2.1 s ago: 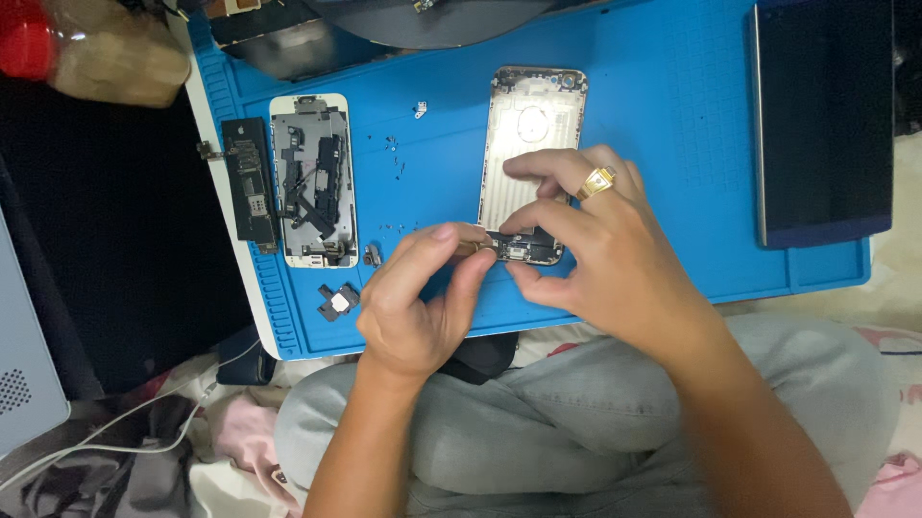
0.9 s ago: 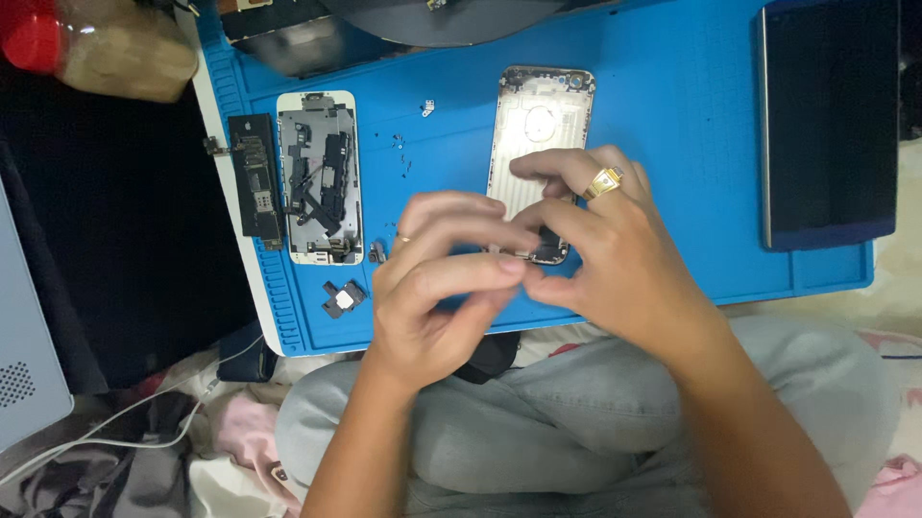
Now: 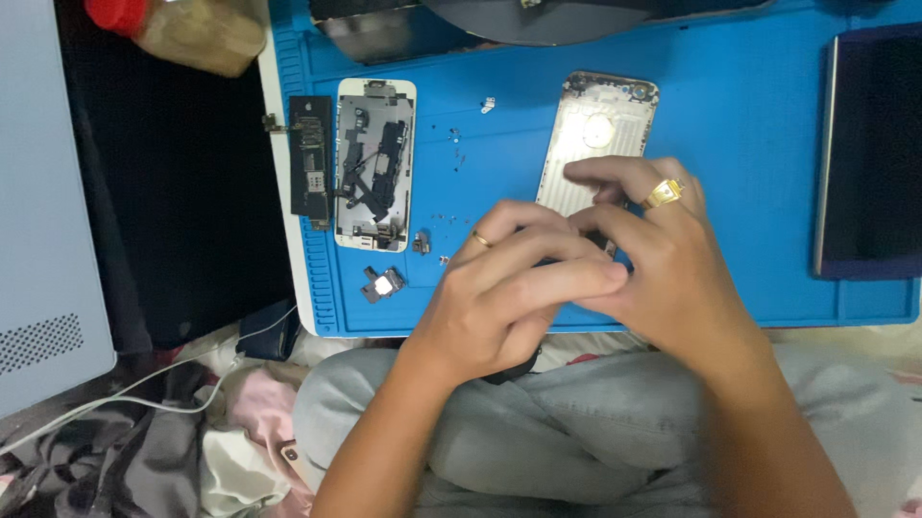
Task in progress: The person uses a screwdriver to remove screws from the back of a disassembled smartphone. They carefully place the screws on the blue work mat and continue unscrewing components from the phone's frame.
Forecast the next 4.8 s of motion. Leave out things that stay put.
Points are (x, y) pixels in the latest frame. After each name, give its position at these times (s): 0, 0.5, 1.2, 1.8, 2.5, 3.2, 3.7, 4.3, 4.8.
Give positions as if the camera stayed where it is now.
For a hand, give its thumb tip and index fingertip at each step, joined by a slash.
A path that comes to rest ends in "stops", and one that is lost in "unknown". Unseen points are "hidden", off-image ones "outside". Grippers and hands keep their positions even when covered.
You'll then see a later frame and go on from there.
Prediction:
gold precision screwdriver: hidden hidden (383, 177) (477, 212) (490, 216) (501, 219) (503, 221) (503, 220) (533, 241)
left hand: (560, 275)/(612, 270) (552, 262)/(563, 238) (404, 190)/(357, 135) (485, 219)/(423, 176) (500, 227)/(441, 184) (510, 230)/(452, 186) (512, 233)/(457, 189) (514, 232)/(456, 185) (540, 260)/(500, 218)

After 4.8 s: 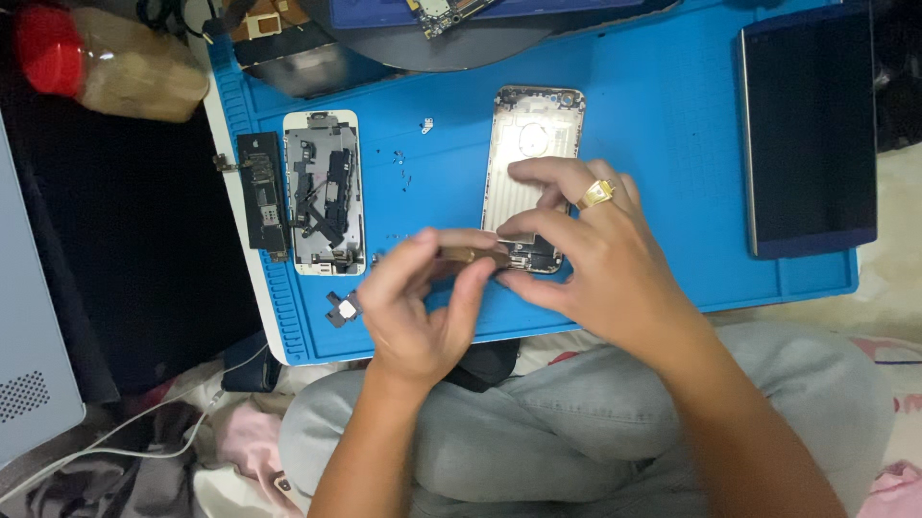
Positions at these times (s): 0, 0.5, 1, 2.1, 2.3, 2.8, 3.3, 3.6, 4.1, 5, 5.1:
gold precision screwdriver: (468, 255) (487, 261) hidden hidden hidden (313, 210) (346, 214) (358, 212) (390, 231) (423, 237) (425, 238)
left hand: (483, 271)/(427, 237) (502, 278)/(469, 246) (514, 274)/(509, 269) (541, 274)/(590, 297) (525, 267)/(581, 283) (342, 217)/(272, 181) (374, 218)/(313, 177) (385, 221)/(325, 177) (408, 236)/(342, 196) (439, 245)/(374, 209) (440, 246)/(375, 211)
right hand: (495, 268)/(510, 241) (501, 263)/(520, 246) (493, 266)/(518, 249) (523, 262)/(511, 253) (502, 253)/(509, 254) (493, 269)/(503, 246) (495, 261)/(500, 244) (500, 250)/(500, 240) (492, 257)/(497, 250) (491, 258)/(509, 261) (489, 258)/(510, 261)

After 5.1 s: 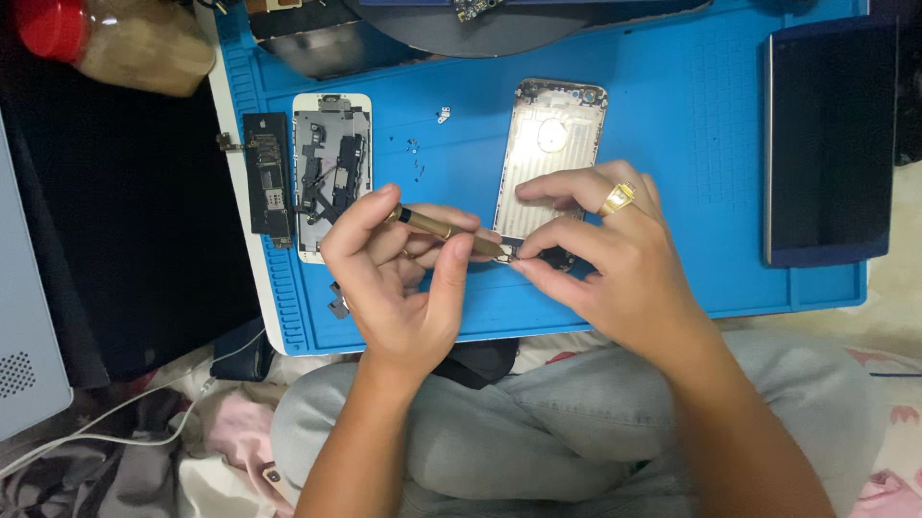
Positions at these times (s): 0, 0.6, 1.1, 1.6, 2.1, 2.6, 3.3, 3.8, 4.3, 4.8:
gold precision screwdriver: (448, 232) (452, 233) (453, 234) (455, 236) (454, 234) (457, 235) (476, 250) (480, 250) (499, 264) (521, 268)
left hand: (461, 241)/(399, 200) (463, 242)/(402, 202) (466, 244)/(405, 205) (468, 245)/(405, 203) (467, 245)/(403, 204) (472, 246)/(407, 205) (492, 263)/(456, 235) (497, 263)/(462, 236) (499, 282)/(518, 267) (528, 275)/(545, 272)
right hand: (506, 255)/(528, 259) (505, 257)/(530, 261) (506, 255)/(534, 261) (506, 258)/(534, 263) (505, 257)/(535, 260) (503, 261)/(535, 264) (526, 268)/(511, 241) (525, 264)/(515, 244) (522, 256)/(520, 245) (509, 257)/(517, 245)

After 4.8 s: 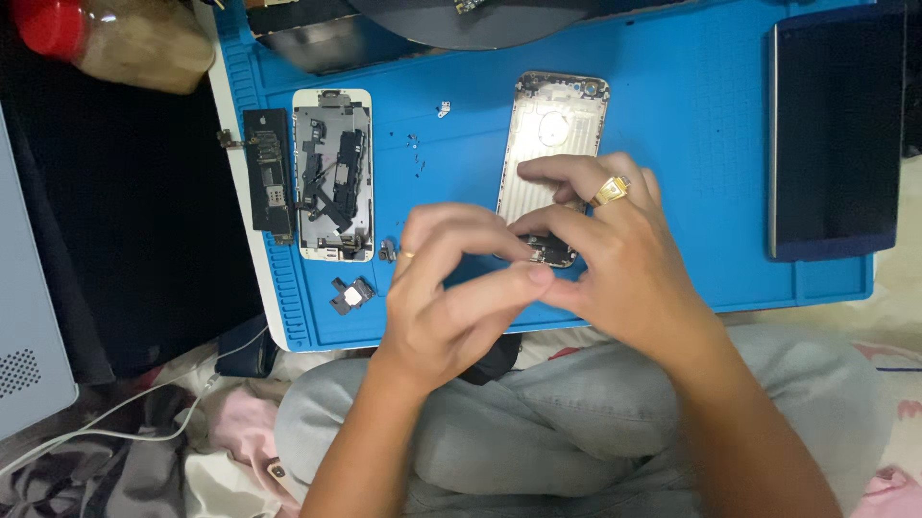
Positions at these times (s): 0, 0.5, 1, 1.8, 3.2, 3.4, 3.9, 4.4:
gold precision screwdriver: (521, 263) hidden hidden (390, 190) (382, 197) (394, 195) (421, 218) (453, 224)
left hand: (529, 270)/(545, 266) (501, 292)/(565, 294) (520, 288)/(562, 278) (415, 208)/(357, 154) (403, 212)/(335, 157) (418, 213)/(362, 160) (440, 222)/(357, 182) (476, 236)/(406, 194)
right hand: (510, 252)/(518, 240) (528, 240)/(527, 237) (523, 242)/(519, 237) (520, 251)/(515, 235) (524, 244)/(517, 228) (524, 243)/(517, 230) (515, 251)/(521, 236) (511, 256)/(527, 249)

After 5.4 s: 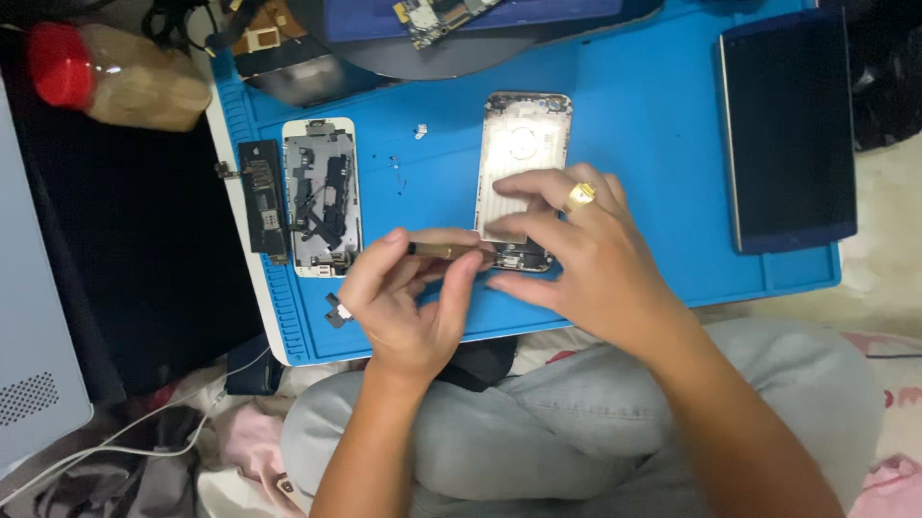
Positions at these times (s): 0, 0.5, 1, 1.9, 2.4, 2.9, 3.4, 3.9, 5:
gold precision screwdriver: (445, 252) (472, 261) (476, 260) hidden hidden hidden hidden (470, 264) hidden
left hand: (471, 262)/(406, 243) (497, 273)/(444, 249) (501, 274)/(457, 247) (510, 292)/(525, 284) (509, 287)/(517, 282) (498, 284)/(527, 279) (512, 281)/(514, 270) (481, 278)/(444, 249) (503, 292)/(529, 281)
right hand: (483, 279)/(495, 237) (522, 272)/(490, 223) (521, 272)/(491, 222) (508, 274)/(492, 225) (503, 274)/(491, 225) (528, 281)/(497, 230) (527, 273)/(489, 221) (531, 272)/(488, 220) (504, 274)/(488, 200)

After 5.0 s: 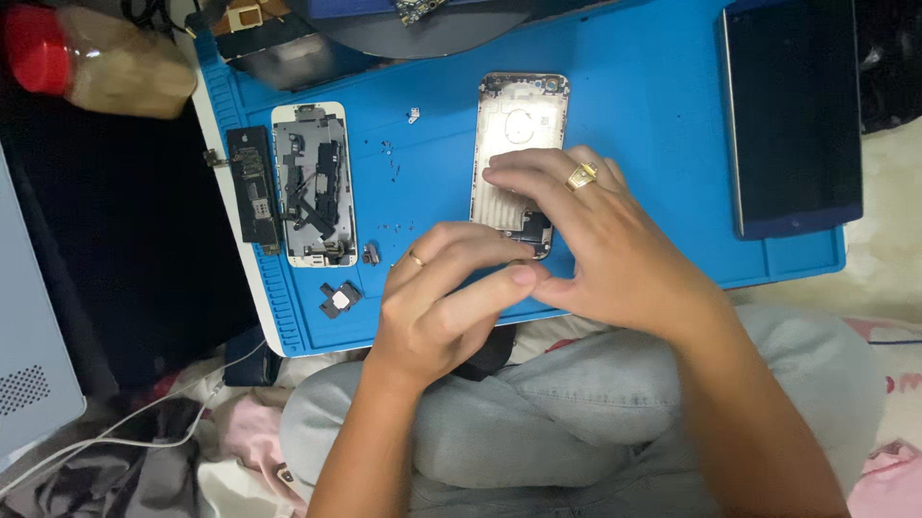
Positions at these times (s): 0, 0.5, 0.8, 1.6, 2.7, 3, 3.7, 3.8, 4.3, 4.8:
gold precision screwdriver: hidden (213, 277) (282, 294) (333, 315) (482, 215) (473, 221) (469, 236) (465, 237) (486, 236) (491, 236)
small black loudspeaker module: (339, 299) (339, 299) (341, 301) (371, 324) (542, 213) (533, 219) (522, 233) (518, 236) (534, 234) (535, 234)
left hand: (503, 279)/(529, 268) (234, 268)/(158, 203) (327, 308)/(310, 304) (375, 336)/(340, 341) (518, 222)/(502, 208) (505, 223)/(491, 211) (498, 241)/(487, 229) (496, 243)/(485, 231) (513, 242)/(507, 230) (512, 240)/(505, 231)
right hand: (504, 261)/(487, 185) (513, 262)/(488, 195) (528, 231)/(504, 193) (545, 216)/(549, 219) (541, 227)/(552, 184) (531, 225)/(541, 187) (551, 219)/(547, 209) (556, 220)/(547, 213) (559, 214)/(562, 209) (553, 216)/(568, 216)

